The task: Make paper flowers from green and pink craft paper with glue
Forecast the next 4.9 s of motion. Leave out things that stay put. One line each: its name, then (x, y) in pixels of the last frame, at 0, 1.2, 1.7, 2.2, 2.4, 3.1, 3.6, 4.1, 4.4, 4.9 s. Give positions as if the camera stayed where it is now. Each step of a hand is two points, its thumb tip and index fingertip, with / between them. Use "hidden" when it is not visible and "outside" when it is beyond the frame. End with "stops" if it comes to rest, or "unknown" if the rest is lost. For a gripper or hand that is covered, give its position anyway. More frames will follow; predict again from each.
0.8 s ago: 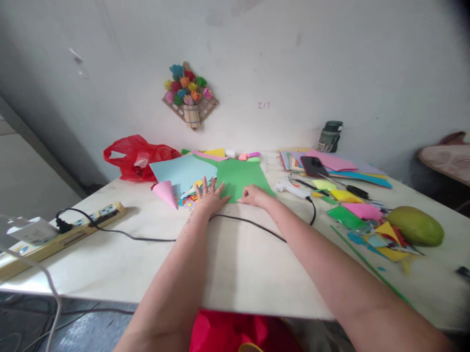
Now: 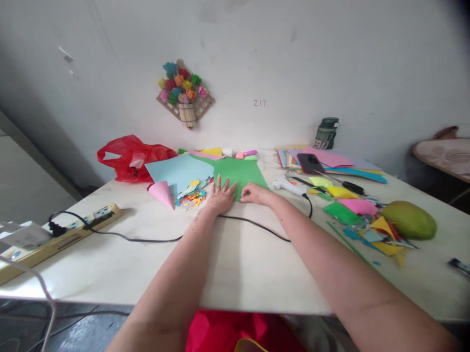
left hand: (235, 195)/(235, 184) (238, 198)/(233, 184) (230, 194)/(229, 182) (259, 196)/(249, 184) (263, 210)/(251, 186) (242, 198)/(240, 187) (243, 199)/(238, 183) (244, 199)/(239, 185) (244, 199)/(239, 185) (248, 198)/(238, 186)
right hand: (241, 201)/(242, 200) (243, 201)/(248, 200) (244, 201)/(248, 201) (248, 199)/(248, 202) (251, 200)/(251, 202) (246, 200)/(247, 201) (246, 201)/(246, 200) (251, 202)/(251, 201) (256, 201)/(253, 201) (256, 200)/(255, 202)

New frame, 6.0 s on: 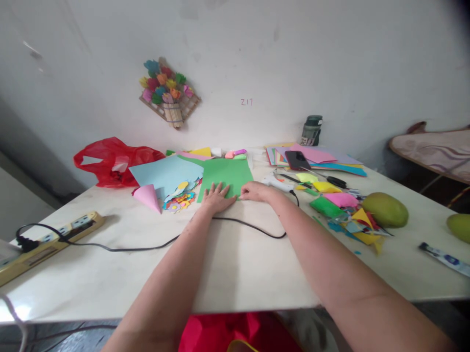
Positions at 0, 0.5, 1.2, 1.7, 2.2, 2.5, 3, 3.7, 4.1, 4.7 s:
right hand: (241, 199)/(243, 199) (241, 199)/(244, 199) (254, 199)/(248, 198) (248, 198)/(245, 199) (248, 199)/(248, 198) (248, 199)/(249, 199) (249, 199)/(252, 188) (246, 198)/(249, 179) (248, 200)/(250, 181) unknown

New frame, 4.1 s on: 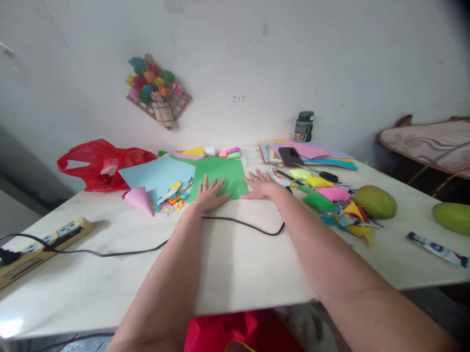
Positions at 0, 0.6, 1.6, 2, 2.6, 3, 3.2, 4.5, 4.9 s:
left hand: (231, 195)/(224, 180) (231, 197)/(224, 181) (231, 194)/(229, 188) (231, 196)/(229, 196) stops

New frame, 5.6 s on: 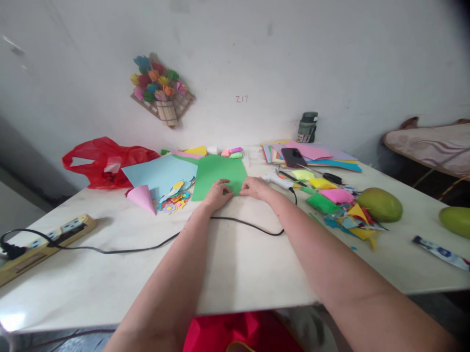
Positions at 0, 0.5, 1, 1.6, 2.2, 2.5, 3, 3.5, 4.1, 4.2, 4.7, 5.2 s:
left hand: (232, 194)/(230, 196) (232, 194)/(230, 196) (231, 194)/(232, 183) stops
right hand: (240, 193)/(244, 194) (240, 193)/(245, 196) (240, 193)/(245, 195) (241, 193)/(245, 193) (244, 192)/(245, 190) (243, 191)/(246, 192) (243, 192)/(247, 194) (245, 192)/(249, 192) (246, 191)/(251, 191) stops

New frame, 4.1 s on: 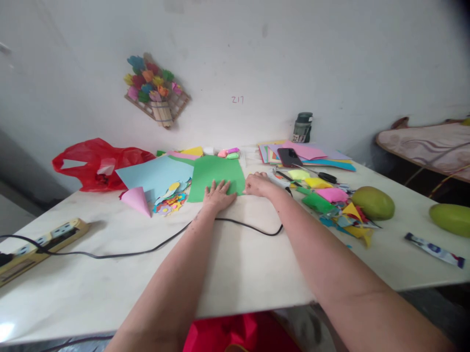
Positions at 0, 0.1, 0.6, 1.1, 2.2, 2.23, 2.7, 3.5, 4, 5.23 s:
white hot glue gun: (276, 180) (276, 180) (276, 180) (276, 180) (276, 180) (276, 180) (276, 180) (276, 180) (276, 180) (263, 176)
right hand: (242, 192)/(248, 192) (243, 192)/(248, 192) (243, 193)/(249, 192) (245, 193)/(249, 191) (248, 192)/(250, 189) (249, 193)/(250, 190) (246, 186)/(239, 186) (232, 197)/(232, 196) (227, 195)/(231, 196) (270, 177)/(268, 174)

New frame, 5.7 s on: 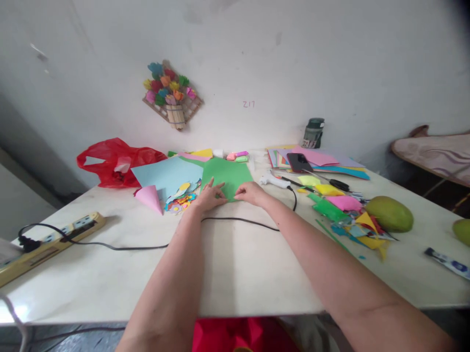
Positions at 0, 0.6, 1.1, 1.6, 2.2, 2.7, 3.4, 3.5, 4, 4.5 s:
left hand: (228, 202)/(224, 202) (226, 203)/(224, 202) (227, 203)/(223, 202) (225, 202)/(221, 198) (231, 198)/(222, 184) (229, 199)/(220, 185) (217, 204)/(216, 203) (219, 204)/(218, 203) stops
right hand: (234, 198)/(235, 197) (236, 200)/(237, 199) (233, 201)/(238, 198) (234, 201)/(239, 199) (235, 201)/(239, 199) (237, 200)/(239, 198) (233, 199)/(233, 197) (229, 200)/(228, 199) (228, 202)/(229, 202) (226, 202)/(226, 202)

